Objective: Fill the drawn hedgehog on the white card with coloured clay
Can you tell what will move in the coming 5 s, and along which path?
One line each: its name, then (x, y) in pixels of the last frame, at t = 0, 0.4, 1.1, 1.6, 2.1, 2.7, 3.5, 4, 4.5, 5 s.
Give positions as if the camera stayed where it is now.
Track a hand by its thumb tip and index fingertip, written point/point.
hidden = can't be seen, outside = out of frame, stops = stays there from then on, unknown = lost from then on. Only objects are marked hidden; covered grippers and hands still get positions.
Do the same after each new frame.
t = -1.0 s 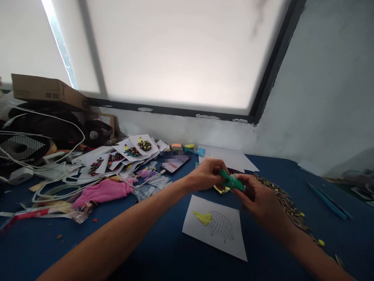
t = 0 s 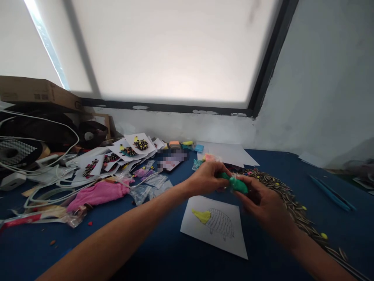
piece of green clay: (239, 185) (244, 188) (246, 192) (247, 188) (255, 190) (250, 194) (261, 190) (256, 196) (252, 194) (242, 191)
small clear bag of green clay: (228, 179) (230, 181) (231, 185) (227, 183) (231, 185) (228, 185) (214, 171) (198, 173) (180, 188) (175, 184)
left hand: (231, 184)/(232, 180) (234, 187)/(236, 186) (237, 188)/(231, 184) (234, 193)/(233, 186) (227, 189)/(232, 187) (234, 191)/(234, 186) (220, 177)/(218, 176) (205, 181)/(200, 178) (183, 184)/(182, 183) (241, 188)/(239, 182)
right hand: (234, 191)/(231, 180) (234, 191)/(234, 187) (233, 193)/(235, 191) (235, 191)/(233, 186) (241, 190)/(241, 192) (232, 197)/(234, 197) (243, 187)/(242, 184) (240, 199)/(239, 199) (236, 190)/(234, 195) (234, 194)/(228, 181)

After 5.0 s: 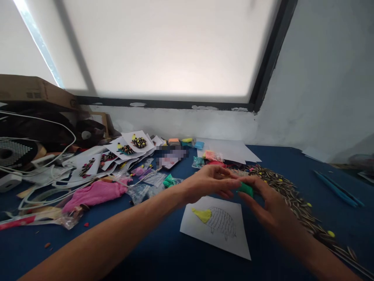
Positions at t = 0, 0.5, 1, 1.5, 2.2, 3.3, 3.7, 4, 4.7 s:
piece of green clay: (245, 189) (236, 192) (232, 187) (236, 187) (233, 189) (235, 194) (242, 193) (241, 198) (238, 198)
left hand: (244, 186)/(241, 180) (241, 188)/(242, 193) (239, 191)/(240, 186) (240, 186)/(242, 189) (240, 196)/(238, 182) (237, 184)/(235, 192) (244, 194)/(241, 199) (243, 205)/(238, 203) (245, 198)/(238, 201)
right hand: (237, 193)/(230, 179) (235, 193)/(235, 195) (235, 192)/(231, 187) (232, 196)/(234, 200) (239, 189)/(236, 198) (237, 191)/(236, 191) (241, 189)/(241, 192) (238, 189)/(238, 196) (236, 192)/(232, 194)

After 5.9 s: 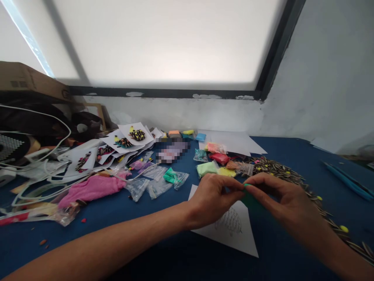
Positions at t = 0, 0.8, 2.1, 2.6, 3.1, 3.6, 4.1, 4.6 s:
piece of green clay: (248, 194) (253, 188) (250, 193) (249, 193) (249, 190) (248, 192) (248, 188) (242, 189)
left hand: (245, 194)/(250, 194) (250, 189)/(254, 187) (249, 196)/(252, 206) (246, 195)/(251, 204) (249, 189)/(251, 194) (249, 186)/(250, 195) (248, 185)/(251, 187) (246, 178)/(247, 187)
right hand: (245, 186)/(242, 186) (252, 179)/(248, 179) (246, 183)/(243, 181) (247, 184)/(240, 185) (252, 180)/(247, 174) (251, 183)/(246, 185) (254, 180)/(249, 181) (249, 184)/(241, 177)

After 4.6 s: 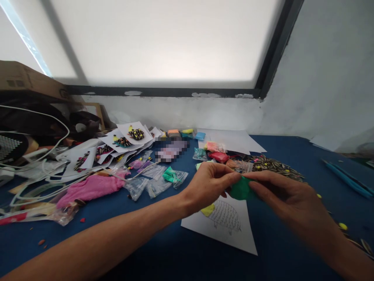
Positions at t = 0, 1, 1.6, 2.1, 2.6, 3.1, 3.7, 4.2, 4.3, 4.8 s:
piece of green clay: (241, 187) (240, 185) (238, 185) (241, 186) (242, 183) (242, 185) (243, 189) (239, 192) (240, 194) (240, 197)
left hand: (245, 176)/(246, 185) (243, 176)/(246, 180) (241, 175)/(244, 180) (249, 180)/(248, 180) (249, 188)/(245, 180) (245, 190)/(245, 180) (249, 181)/(246, 188) (251, 181)/(244, 191) (249, 182)/(243, 191) (250, 183)/(244, 194)
right hand: (248, 183)/(240, 176) (244, 185)/(247, 191) (249, 182)/(245, 184) (244, 188)/(244, 193) (242, 191)/(245, 198) (241, 192)/(243, 195) (243, 193)/(238, 190) (243, 194)/(247, 201) (244, 195)/(249, 203) (244, 188)/(240, 185)

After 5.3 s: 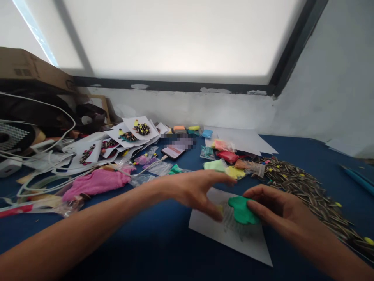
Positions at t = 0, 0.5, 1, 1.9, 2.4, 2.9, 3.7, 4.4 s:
piece of green clay: (243, 210) (234, 212) (234, 215) (231, 213) (234, 213) (242, 206) stops
left hand: (222, 216)/(238, 184) (222, 244)/(236, 192) (224, 243)/(236, 192) unknown
right hand: (243, 200)/(242, 203) (235, 205)/(238, 211) (235, 208)/(239, 213) (237, 208)/(231, 207) (240, 208)/(244, 213) (251, 198)/(255, 205) (255, 197)/(256, 207) (258, 199)/(239, 193)

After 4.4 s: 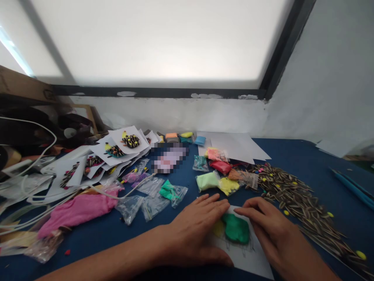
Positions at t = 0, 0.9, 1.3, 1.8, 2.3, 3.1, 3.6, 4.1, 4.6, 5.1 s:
left hand: (234, 267)/(232, 205) (232, 276)/(231, 202) (232, 276)/(230, 203) (231, 274)/(232, 203) (233, 275)/(237, 215) (233, 276)/(235, 217) (234, 272)/(236, 214) (234, 277)/(238, 219) stops
right hand: (251, 218)/(232, 211) (246, 225)/(224, 218) (241, 225)/(222, 220) (247, 230)/(225, 223) (250, 242)/(228, 230) (249, 257)/(224, 235) (242, 259)/(221, 238) (263, 253)/(237, 237) (254, 259)/(232, 239) (267, 261)/(242, 240)

